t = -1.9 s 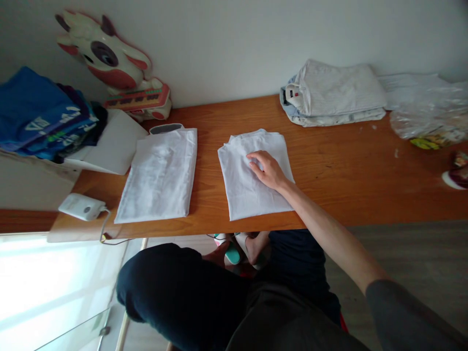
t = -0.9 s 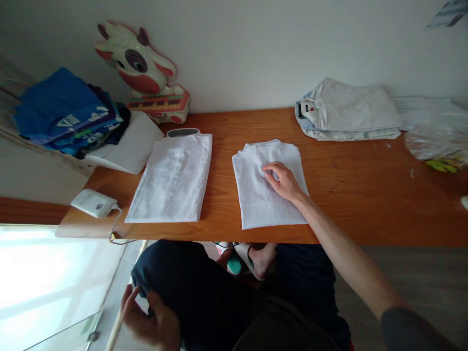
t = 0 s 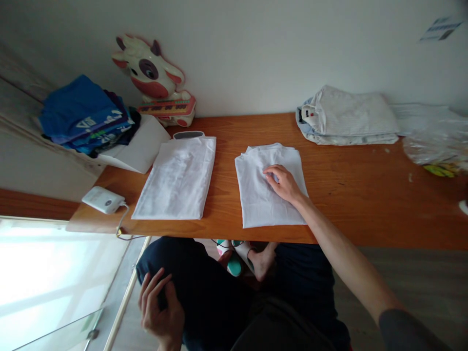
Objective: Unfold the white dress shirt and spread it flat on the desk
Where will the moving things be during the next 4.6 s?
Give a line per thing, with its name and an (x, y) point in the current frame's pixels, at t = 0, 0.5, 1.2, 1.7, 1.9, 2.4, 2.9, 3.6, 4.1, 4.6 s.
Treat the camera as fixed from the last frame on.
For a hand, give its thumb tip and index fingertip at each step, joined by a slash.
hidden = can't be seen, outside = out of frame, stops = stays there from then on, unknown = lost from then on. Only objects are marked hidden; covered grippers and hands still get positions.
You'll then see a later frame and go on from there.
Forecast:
left hand: (174, 280)/(172, 276) (174, 281)/(172, 277) (175, 280)/(172, 277) (193, 268)/(194, 265) (242, 250)/(245, 242) (299, 236)/(291, 213) (304, 239)/(292, 213) (304, 241)/(292, 216) (304, 253)/(296, 227) (279, 257)/(286, 260)
right hand: (266, 176)/(263, 175) (266, 176)/(262, 175) (265, 177)/(261, 175) (264, 179)/(259, 177) (262, 183)/(256, 176) (261, 190)/(256, 176) (257, 193)/(263, 174) (253, 175)/(257, 158) (253, 183)/(258, 164) (265, 179)/(268, 162)

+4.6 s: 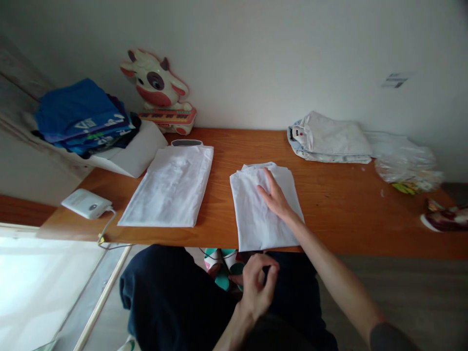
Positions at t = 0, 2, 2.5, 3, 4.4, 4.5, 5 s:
folded pale blue-white shirt: (265, 206) (318, 197) (329, 133) stops
white dress shirt with gray-lined collar: (170, 184) (170, 184) (170, 184) (170, 188) (267, 224) stops
right hand: (260, 188)/(263, 173) (390, 198)/(375, 168) (431, 108)/(443, 88) (332, 211)/(333, 196) (291, 211)/(292, 200) (288, 205)/(288, 195) (301, 213)/(299, 213)

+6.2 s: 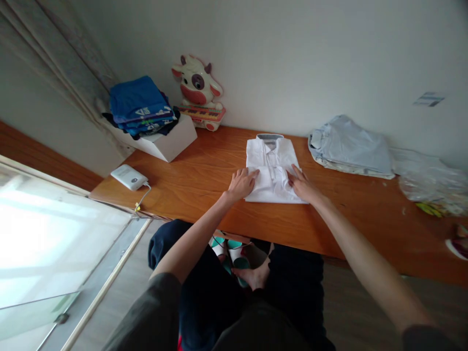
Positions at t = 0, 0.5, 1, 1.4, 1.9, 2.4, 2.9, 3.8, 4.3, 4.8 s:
white dress shirt with gray-lined collar: (273, 172) (270, 165) (269, 165) (271, 172) (273, 174) (273, 174) (273, 174) (273, 177) (274, 183) (275, 183)
left hand: (255, 181)/(258, 171) (263, 185)/(258, 168) (259, 179)/(256, 168) (247, 175)/(247, 165) (249, 181)/(252, 174) (248, 182)/(250, 176) (250, 193)/(252, 186) (240, 207)/(247, 203) (248, 218)/(250, 209) (265, 216)/(255, 207)
right hand: (291, 183)/(285, 172) (280, 175)/(283, 163) (277, 176)/(283, 163) (294, 182)/(299, 166) (297, 181)/(297, 170) (298, 187)/(302, 181) (299, 197)/(295, 193) (304, 212)/(298, 212) (293, 229)/(297, 229) (272, 220)/(282, 218)

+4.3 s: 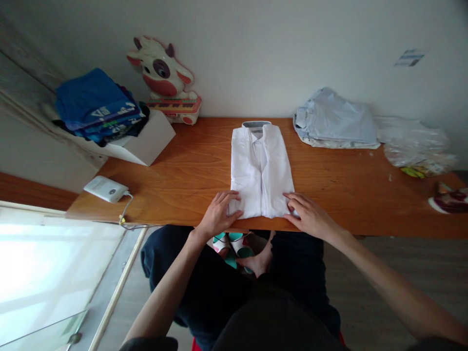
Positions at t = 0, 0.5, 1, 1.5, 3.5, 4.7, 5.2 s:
white dress shirt with gray-lined collar: (261, 172) (261, 171) (259, 174) (261, 184) (260, 208) (263, 198) (263, 198)
left hand: (240, 212)/(241, 203) (258, 207)/(246, 200) (217, 183)/(214, 187) (217, 201)/(210, 194) (161, 247)/(150, 237) unknown
right hand: (287, 215)/(290, 214) (265, 210)/(275, 206) (310, 180)/(308, 186) (314, 196)/(314, 186) unknown

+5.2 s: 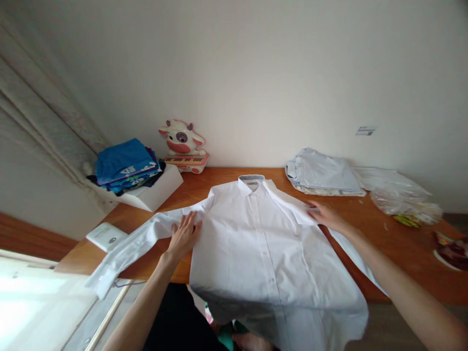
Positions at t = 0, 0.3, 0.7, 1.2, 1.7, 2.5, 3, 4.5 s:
white dress shirt with gray-lined collar: (263, 249) (264, 249) (263, 249) (260, 252) (263, 255) (264, 256) (264, 256) (269, 263)
left hand: (200, 223)/(198, 212) (193, 224)/(189, 221) (208, 217)/(201, 207) (207, 219)/(203, 204) (200, 215)/(197, 208) (192, 220)/(191, 228) (197, 223)/(194, 221) (139, 288)/(131, 291)

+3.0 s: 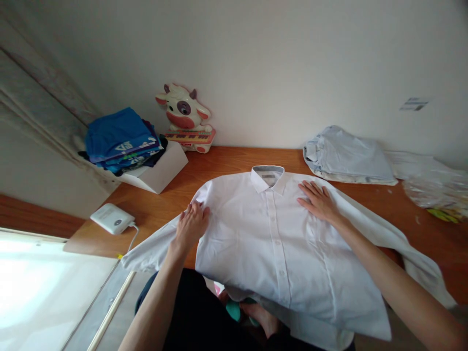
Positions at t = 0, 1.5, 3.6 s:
left hand: (207, 208)/(203, 205) (150, 272)/(143, 272) (242, 252)/(255, 232)
right hand: (301, 200)/(300, 183) (305, 200)/(303, 184) (325, 241)/(321, 231)

